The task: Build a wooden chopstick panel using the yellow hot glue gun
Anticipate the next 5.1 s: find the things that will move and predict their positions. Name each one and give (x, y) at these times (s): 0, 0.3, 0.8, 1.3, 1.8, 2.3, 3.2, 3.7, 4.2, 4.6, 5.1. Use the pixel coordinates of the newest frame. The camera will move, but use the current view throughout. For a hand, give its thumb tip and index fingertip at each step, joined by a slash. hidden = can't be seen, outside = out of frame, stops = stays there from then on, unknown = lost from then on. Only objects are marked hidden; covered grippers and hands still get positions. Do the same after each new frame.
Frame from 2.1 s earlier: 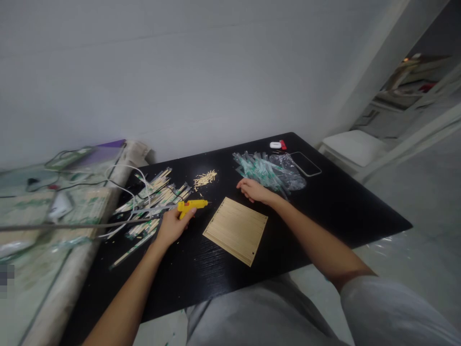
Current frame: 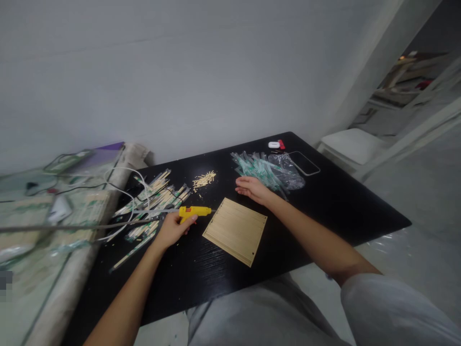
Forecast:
right hand: (234, 183)/(237, 181) (233, 185)/(236, 182) (232, 187)/(236, 185) (233, 184)/(237, 184) (233, 185)/(235, 182) (237, 196)/(241, 194) (240, 186)/(239, 188) (235, 187)/(236, 186) (232, 191)/(240, 193) (235, 183)/(240, 191) (232, 188)/(237, 193)

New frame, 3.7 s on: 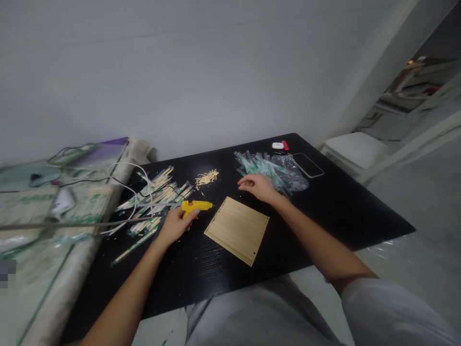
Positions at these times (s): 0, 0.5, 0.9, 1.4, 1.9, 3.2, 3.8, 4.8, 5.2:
left hand: (199, 209)/(193, 220) (198, 209)/(193, 220) (198, 209)/(193, 219) (198, 209)/(192, 220) (198, 209)/(193, 219) (198, 209)/(193, 220) (200, 211)/(192, 223) (196, 215)/(188, 230) (198, 213)/(191, 227)
right hand: (238, 187)/(238, 185) (234, 190)/(242, 192) (238, 183)/(242, 191) (234, 187)/(239, 192) (234, 192)/(242, 195) (240, 197)/(238, 195) (231, 204)/(233, 201) stops

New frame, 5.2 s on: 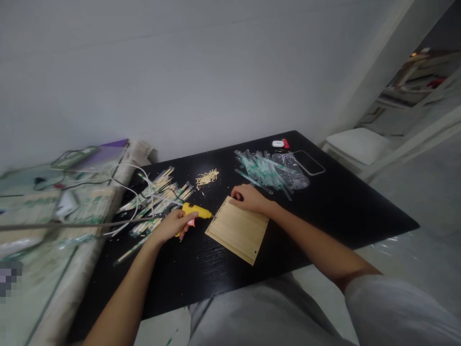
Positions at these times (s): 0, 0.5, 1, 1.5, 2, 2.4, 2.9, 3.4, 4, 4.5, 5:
yellow hot glue gun: (194, 211) (193, 206) (192, 205) (192, 205) (192, 205) (192, 205) (189, 203) stops
wooden chopstick panel: (238, 229) (238, 229) (238, 229) (238, 229) (238, 229) (238, 229) (239, 230) (239, 234) (238, 238) (229, 238) (221, 232)
left hand: (199, 213)/(192, 227) (200, 206)/(192, 223) (198, 205)/(192, 222) (198, 206)/(192, 223) (198, 205)/(192, 222) (198, 205)/(192, 222) (193, 202)/(189, 221) stops
right hand: (230, 201)/(233, 200) (232, 197)/(231, 198) (228, 198)/(227, 197) (228, 199)/(228, 197) (228, 198)/(228, 197) (227, 199)/(228, 197) (231, 193)/(228, 197) (232, 194)/(230, 200) (226, 204)/(231, 205) (227, 202)/(233, 204) (232, 189)/(237, 191)

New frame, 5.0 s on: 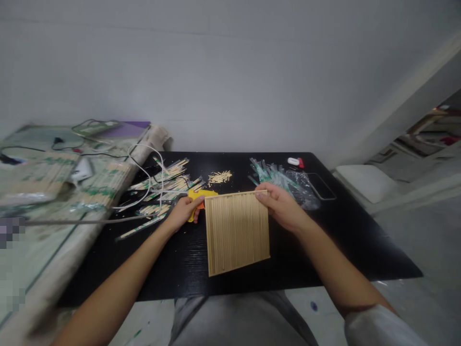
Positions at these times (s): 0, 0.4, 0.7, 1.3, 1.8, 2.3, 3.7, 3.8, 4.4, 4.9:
wooden chopstick panel: (237, 232) (235, 213) (236, 223) stops
right hand: (255, 194)/(256, 196) (255, 231)/(263, 238) (254, 245)/(253, 254) (247, 256)/(239, 241) (235, 252)/(228, 236) (232, 257)/(226, 239) stops

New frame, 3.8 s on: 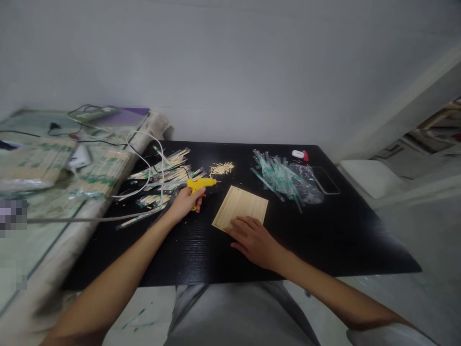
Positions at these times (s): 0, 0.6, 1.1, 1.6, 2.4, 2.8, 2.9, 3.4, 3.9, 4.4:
left hand: (208, 188)/(201, 200) (208, 188)/(201, 199) (208, 188)/(202, 198) (208, 188)/(202, 199) (208, 188)/(202, 198) (208, 188)/(201, 199) (208, 188)/(201, 199) (208, 188)/(201, 199) (208, 188)/(201, 200) (212, 191)/(216, 197)
right hand: (232, 244)/(225, 230) (232, 245)/(225, 231) (233, 245)/(225, 231) (232, 245)/(225, 231) (233, 244)/(225, 231) (234, 244)/(225, 231) (234, 244)/(225, 231) (234, 243)/(225, 226) (234, 243)/(225, 226) (266, 205)/(266, 196)

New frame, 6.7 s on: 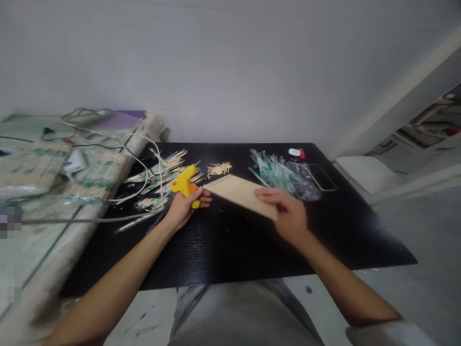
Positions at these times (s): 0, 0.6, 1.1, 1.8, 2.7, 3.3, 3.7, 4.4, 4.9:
yellow hot glue gun: (184, 182) (188, 187) (190, 188) (193, 189) (161, 172) (165, 173) stops
wooden chopstick panel: (242, 195) (219, 226) (219, 229) (220, 231) (202, 206) stops
left hand: (206, 189)/(203, 192) (212, 202)/(201, 194) (213, 204)/(201, 196) (214, 206)/(203, 198) (187, 182)/(177, 184) (189, 182)/(179, 184) stops
right hand: (262, 202)/(257, 201) (235, 257)/(229, 242) (236, 195)/(236, 198) (233, 196)/(235, 198) (229, 257)/(221, 238) (225, 259)/(218, 234) (225, 260)/(216, 234) (228, 265)/(221, 236) (227, 260)/(218, 237)

